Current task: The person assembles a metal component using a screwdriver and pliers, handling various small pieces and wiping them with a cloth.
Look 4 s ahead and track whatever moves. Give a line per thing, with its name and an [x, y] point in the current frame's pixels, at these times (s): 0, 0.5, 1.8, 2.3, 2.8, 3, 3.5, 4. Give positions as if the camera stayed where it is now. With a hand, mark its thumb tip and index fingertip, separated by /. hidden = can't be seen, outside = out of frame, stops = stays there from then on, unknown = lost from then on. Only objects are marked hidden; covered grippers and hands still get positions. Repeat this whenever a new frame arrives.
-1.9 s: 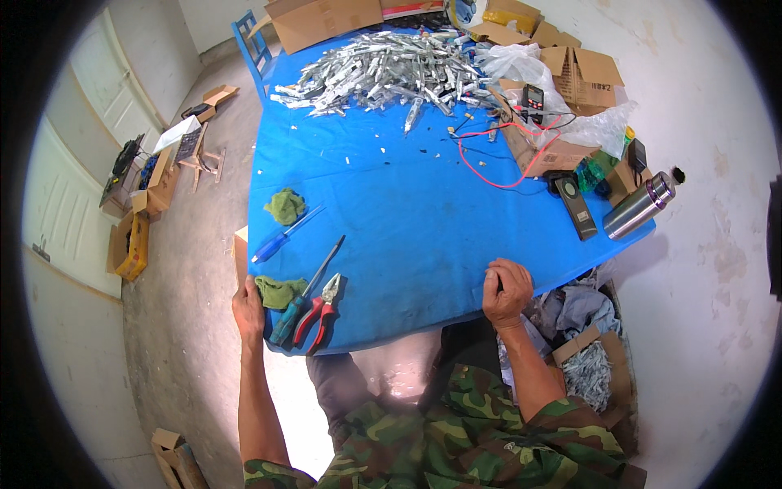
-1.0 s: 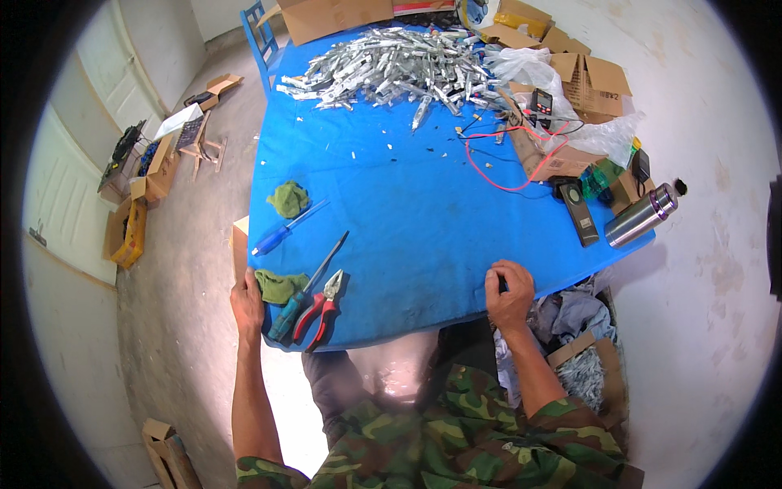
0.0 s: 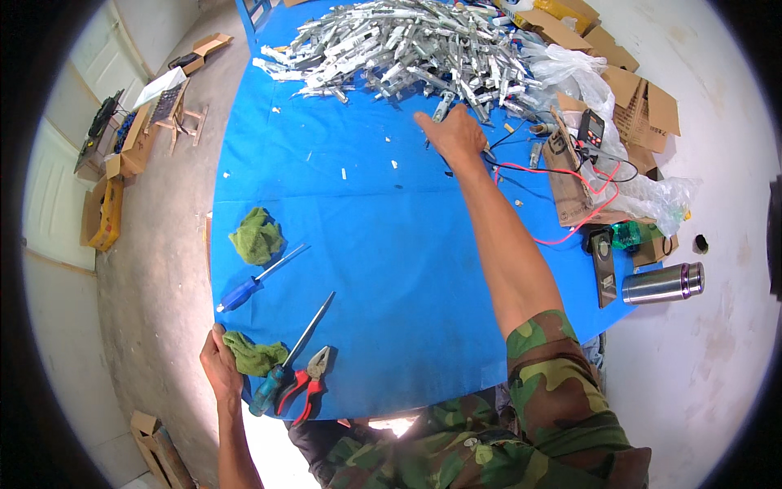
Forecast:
slim white and metal component: [440, 114] [439, 207] [421, 470] [431, 473] [447, 462] [450, 461] [427, 462] [421, 464]
thin white plastic frame: hidden [434, 162] [403, 423] [425, 433] [444, 427] [448, 424] [450, 439] [437, 430]
left hand: [215, 325]/[231, 337] [217, 316]/[230, 327] [410, 448]/[411, 440] [422, 454]/[418, 441] [435, 452]/[426, 444] [439, 452]/[431, 445] [420, 444]/[410, 444] [408, 438]/[409, 437]
right hand: [422, 120]/[454, 119] [438, 213]/[437, 207] [427, 459]/[417, 446] [432, 447]/[425, 427] [450, 434]/[450, 425] [454, 429]/[455, 420] [464, 429]/[465, 424] [447, 421]/[436, 408]

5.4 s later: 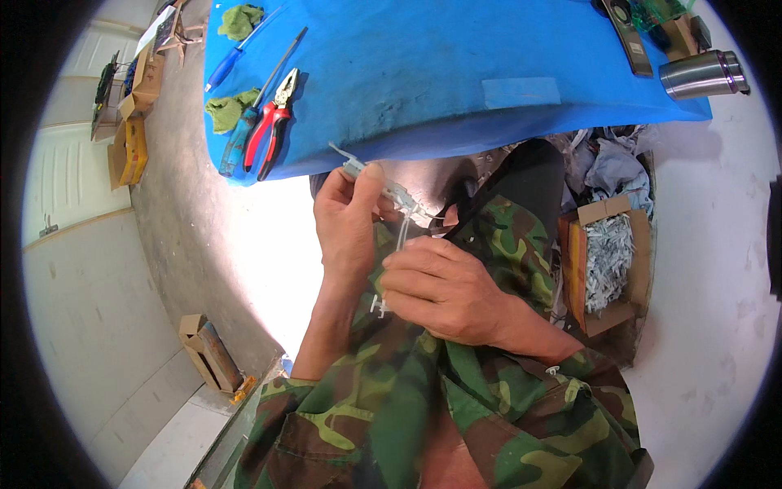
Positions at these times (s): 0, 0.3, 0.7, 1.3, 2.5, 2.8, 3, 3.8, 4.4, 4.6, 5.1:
slim white and metal component: [391, 191] [387, 193] [386, 185] [422, 201] [446, 193] [440, 200] [442, 202] [461, 192] [478, 191] [482, 194] [484, 211]
thin white plastic frame: [397, 251] [392, 249] [372, 248] [393, 256] [430, 215] [422, 213] [423, 215] [448, 235] [463, 222] [463, 224] [463, 260]
red-handled pliers: [275, 117] [275, 117] [275, 117] [275, 117] [275, 117] [275, 117] [275, 117] [275, 117] [277, 116] [304, 127] [461, 203]
left hand: [373, 165]/[378, 181] [360, 168]/[369, 183] [357, 165]/[367, 175] [379, 175]/[411, 191] [415, 215]/[405, 189] [421, 209]/[415, 191] [413, 208]/[409, 199] [360, 195]/[349, 196] [284, 151]/[270, 151] [291, 160]/[292, 175] [427, 238]/[430, 235]
right hand: [405, 303]/[395, 293] [398, 307]/[386, 291] [424, 267]/[414, 251] [425, 214]/[416, 178] [444, 203]/[433, 182] [443, 206]/[429, 185] [446, 205]/[429, 190] [470, 192]/[443, 188] [483, 186]/[463, 185] [482, 185]/[465, 183] [476, 226]/[461, 204]

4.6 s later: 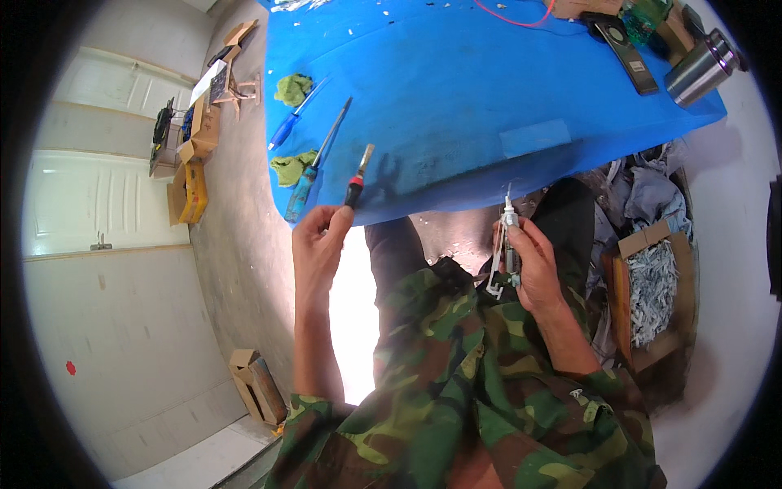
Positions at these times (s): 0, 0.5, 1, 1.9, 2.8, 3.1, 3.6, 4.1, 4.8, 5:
slim white and metal component: [511, 235] [509, 249] [505, 276] [516, 273] [499, 275] [498, 277] [499, 280] [496, 280] [495, 293] [495, 296]
thin white plastic frame: [495, 263] [493, 293] [493, 322] [501, 321] [485, 316] [485, 315] hidden hidden [481, 325] [482, 328]
red-handled pliers: [356, 185] [488, 243] [483, 262] [458, 294] [445, 295] [445, 292] [441, 291] [440, 289] [439, 301] [439, 301]
left hand: [346, 211]/[347, 224] [459, 274]/[464, 272] [488, 299]/[470, 268] [452, 315]/[448, 278] [430, 308]/[415, 278] [435, 307]/[422, 278] [434, 306]/[412, 278] [429, 303]/[413, 275] [432, 310]/[423, 289] [430, 311]/[424, 290]
right hand: [510, 227]/[495, 227] [503, 262]/[490, 244] [495, 292]/[483, 269] [500, 282]/[504, 268] [481, 293]/[484, 273] [485, 294]/[481, 284] [482, 295]/[472, 288] [479, 295]/[472, 286] [484, 309]/[472, 308] [484, 313]/[471, 312]

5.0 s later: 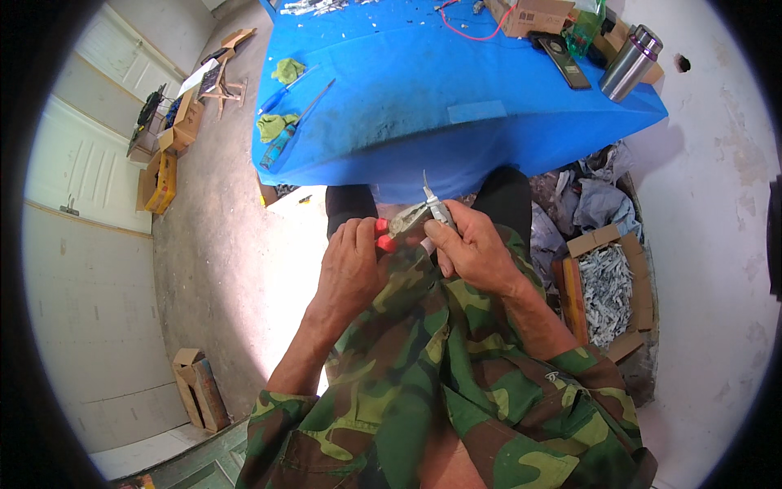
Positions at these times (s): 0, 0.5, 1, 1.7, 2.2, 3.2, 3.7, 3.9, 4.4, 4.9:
slim white and metal component: [439, 211] [435, 232] [432, 235] [432, 236] [475, 194] [444, 227] [585, 211] [580, 224] [569, 250] [535, 212]
thin white plastic frame: [428, 246] [424, 259] [413, 294] [416, 293] [405, 300] [416, 261] [548, 216] hidden hidden hidden
red-handled pliers: [389, 231] [388, 261] [391, 282] [395, 280] [385, 287] [391, 253] [353, 244] [358, 238] [353, 235] [372, 240]
left hand: [380, 252]/[375, 224] [385, 275]/[384, 252] [397, 295]/[395, 280] [401, 298]/[400, 283] [390, 305]/[391, 291] [399, 264]/[397, 250] [367, 258]/[366, 251] [364, 249]/[364, 244] [360, 244]/[359, 237] [384, 255]/[379, 254]
right hand: [429, 225]/[418, 232] [437, 239]/[429, 234] [434, 241]/[424, 218] [431, 246]/[421, 228] [477, 211]/[459, 221] [423, 241]/[419, 231] [571, 214]/[567, 219] [623, 291]/[619, 292] [583, 243]/[575, 235] [555, 190]/[528, 176]

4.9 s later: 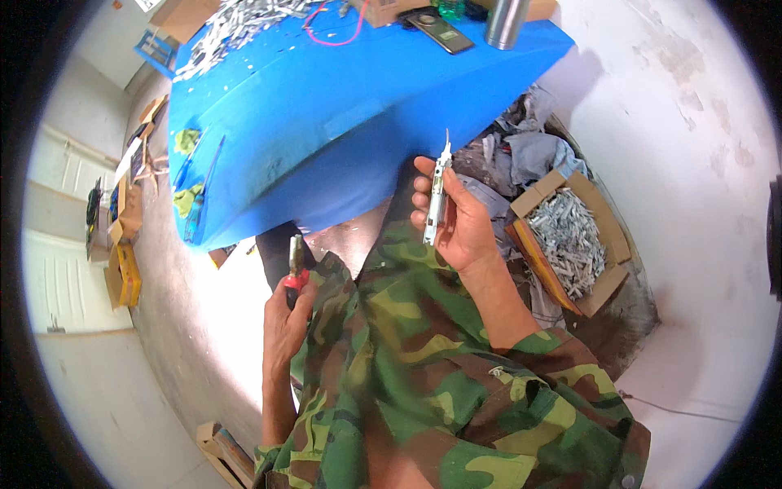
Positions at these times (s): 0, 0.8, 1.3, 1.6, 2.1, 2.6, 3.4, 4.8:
slim white and metal component: [436, 198] [307, 141] [275, 156] [276, 158] [277, 158] [279, 161] [288, 155] [262, 157]
red-handled pliers: [295, 278] [170, 237] [187, 175] [203, 162] stops
green cloth: [186, 199] [186, 199] [186, 199] [186, 199] [189, 194] [195, 200] [217, 152] [288, 133]
left hand: [308, 288]/[308, 287] [178, 234]/[178, 243] [195, 182]/[185, 177] [211, 170]/[198, 164] [201, 206]/[195, 201] [205, 215]/[192, 204] [218, 175]/[211, 169] [286, 155]/[283, 144]
right hand: [449, 168]/[418, 164] [308, 148]/[312, 139] [283, 159]/[280, 150] [284, 163]/[279, 151] [289, 162]/[280, 148] [293, 163]/[284, 151] [291, 162]/[284, 141] [310, 152]/[306, 146]

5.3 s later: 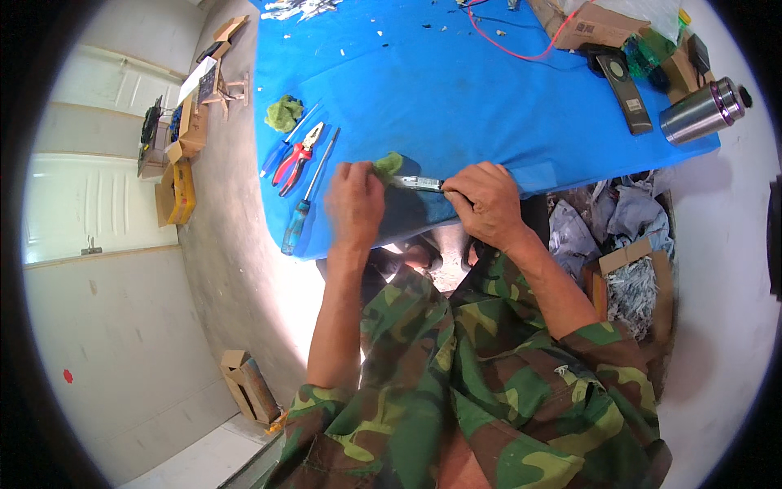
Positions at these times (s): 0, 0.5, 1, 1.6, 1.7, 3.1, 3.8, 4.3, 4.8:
slim white and metal component: [420, 183] [442, 187] [383, 177] [437, 187] [383, 178] [424, 192] [423, 197] stops
green cloth: [386, 167] [427, 179] [449, 176] [432, 168] [450, 176] [399, 180] [431, 189] [395, 187] [405, 186]
left hand: [375, 174]/[374, 166] [412, 183]/[413, 176] [423, 179]/[423, 170] [415, 174]/[414, 167] [429, 178]/[427, 171] [387, 188]/[384, 182] [418, 193]/[416, 186] [382, 192]/[379, 186] [391, 192]/[388, 186]

